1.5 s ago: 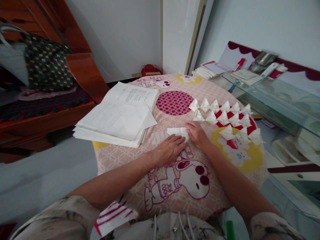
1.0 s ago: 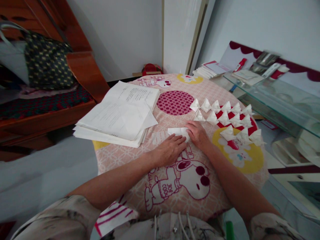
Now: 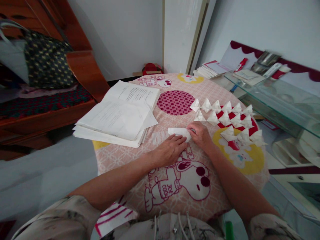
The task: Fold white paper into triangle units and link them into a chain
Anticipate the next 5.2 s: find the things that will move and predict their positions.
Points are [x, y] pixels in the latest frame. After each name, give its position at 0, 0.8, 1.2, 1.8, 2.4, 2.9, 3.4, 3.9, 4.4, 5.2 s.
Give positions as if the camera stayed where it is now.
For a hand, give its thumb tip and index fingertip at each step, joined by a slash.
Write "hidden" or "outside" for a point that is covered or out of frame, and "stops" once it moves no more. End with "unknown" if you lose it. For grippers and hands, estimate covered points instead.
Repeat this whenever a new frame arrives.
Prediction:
left hand: [180, 152]/[186, 146] [180, 151]/[186, 146] [181, 150]/[185, 147] [180, 144]/[184, 144] [180, 146]/[183, 142] [175, 139]/[173, 138] [182, 148]/[186, 140] [182, 148]/[186, 140] [182, 148]/[186, 141] [177, 135]/[180, 128]
right hand: [189, 130]/[186, 131] [186, 133]/[184, 136] [185, 134]/[184, 140] [185, 137]/[183, 141] [186, 139]/[182, 141] [186, 139]/[182, 141] [200, 128]/[199, 131] [194, 130]/[193, 131] [189, 132]/[188, 133] unknown

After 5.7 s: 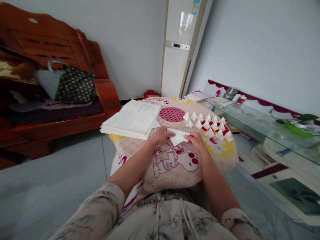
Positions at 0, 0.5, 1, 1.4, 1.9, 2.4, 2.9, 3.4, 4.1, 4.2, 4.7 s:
left hand: [174, 135]/[172, 135] [176, 137]/[174, 136] [175, 138]/[173, 140] [173, 139]/[173, 140] [172, 138]/[170, 139] [170, 131]/[168, 133] [173, 132]/[171, 134] [173, 131]/[172, 133] [171, 135]/[172, 135] [171, 136]/[173, 135] [172, 142]/[174, 144]
right hand: [183, 136]/[186, 140] [180, 138]/[181, 139] [178, 139]/[179, 139] [176, 140]/[177, 140] [179, 138]/[179, 136] [184, 136]/[185, 134] [185, 134]/[186, 136] [184, 135]/[185, 136] [183, 138]/[184, 136] [183, 139]/[184, 137] [183, 145]/[181, 144]

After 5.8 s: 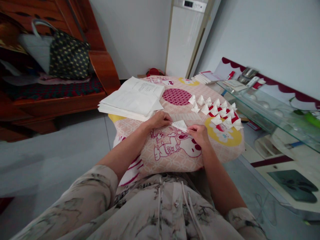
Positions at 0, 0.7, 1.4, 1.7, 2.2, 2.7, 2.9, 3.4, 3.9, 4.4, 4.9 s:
left hand: [171, 124]/[171, 125] [172, 122]/[170, 123] [173, 123]/[170, 123] [172, 123]/[174, 122] [172, 126]/[176, 127] [177, 133]/[180, 130] [177, 134]/[181, 130] [177, 133]/[181, 129] [177, 133]/[180, 129] [174, 129]/[178, 128] [175, 127]/[177, 125]
right hand: [187, 131]/[186, 131] [188, 129]/[187, 130] [187, 129]/[186, 131] [188, 130]/[187, 131] [189, 129]/[186, 131] [189, 130]/[187, 130] [192, 129]/[189, 130] [183, 130]/[182, 130] [189, 134]/[190, 133] [181, 129]/[182, 129] [179, 129]/[182, 129]

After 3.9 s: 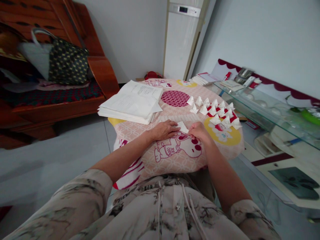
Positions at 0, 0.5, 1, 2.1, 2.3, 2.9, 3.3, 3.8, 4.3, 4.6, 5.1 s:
white folded paper piece: [182, 127] [180, 126] [180, 125] [182, 123] [182, 121] [182, 116] [183, 115] [183, 115] [183, 115] [181, 115] [181, 122]
left hand: [177, 134]/[180, 130] [174, 130]/[178, 130] [174, 128]/[176, 126] [175, 121]/[175, 122] [177, 117]/[175, 119] [178, 118]/[179, 117] [178, 119]/[181, 117] [178, 118]/[179, 116] [178, 118]/[178, 117] [178, 116]/[176, 118] [181, 120]/[178, 122]
right hand: [189, 135]/[190, 134] [181, 130]/[181, 130] [179, 130]/[181, 130] [189, 118]/[189, 119] [186, 120]/[185, 122] [187, 117]/[184, 118] [187, 117]/[184, 118] [188, 118]/[186, 124] [187, 119]/[188, 126] [185, 120]/[186, 128] [185, 119]/[181, 116]

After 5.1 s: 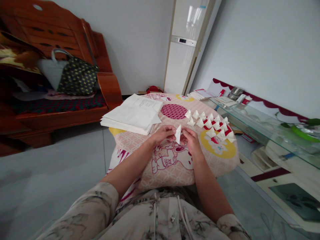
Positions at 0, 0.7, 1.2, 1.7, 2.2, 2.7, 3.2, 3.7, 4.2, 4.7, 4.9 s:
white folded paper piece: [178, 134] [179, 136] [179, 137] [179, 139] [178, 137] [177, 137] [176, 139] [179, 130] [180, 128] [177, 132] [178, 135]
left hand: [179, 131]/[176, 134] [181, 138]/[179, 134] [179, 135]/[178, 135] [178, 136]/[177, 137] [180, 131]/[176, 135] [180, 131]/[175, 134] [178, 129]/[175, 134] [171, 123]/[173, 126] [175, 130]/[174, 129] [176, 130]/[175, 133] [177, 133]/[179, 134]
right hand: [183, 131]/[179, 127] [183, 133]/[183, 135] [181, 133]/[182, 137] [182, 134]/[184, 138] [181, 134]/[181, 137] [179, 135]/[178, 138] [179, 133]/[178, 139] [186, 129]/[186, 131] [188, 130]/[186, 129] [185, 132]/[183, 125] [181, 133]/[179, 128]

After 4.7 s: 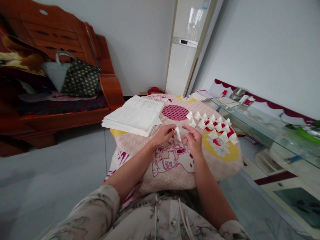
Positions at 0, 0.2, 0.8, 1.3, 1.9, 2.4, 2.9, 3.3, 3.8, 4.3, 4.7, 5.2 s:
white folded paper piece: [178, 133] [179, 137] [180, 137] [179, 138] [179, 139] [179, 139] [178, 138] [178, 140] [177, 131] [173, 133] [176, 135] [177, 137]
left hand: [177, 132]/[176, 135] [178, 135]/[180, 136] [181, 139]/[181, 135] [178, 136]/[178, 135] [178, 137]/[178, 136] [181, 136]/[179, 137] [180, 133]/[177, 136] [181, 134]/[177, 137] [174, 124]/[174, 125] [175, 130]/[172, 132] [177, 132]/[176, 134] [181, 136]/[177, 139]
right hand: [186, 133]/[184, 126] [183, 135]/[180, 130] [184, 134]/[183, 135] [182, 134]/[182, 135] [181, 135]/[183, 138] [180, 135]/[182, 138] [182, 133]/[181, 136] [180, 136]/[180, 138] [178, 138]/[179, 137] [172, 142]/[171, 144] [176, 137]/[182, 143] [178, 136]/[182, 140]

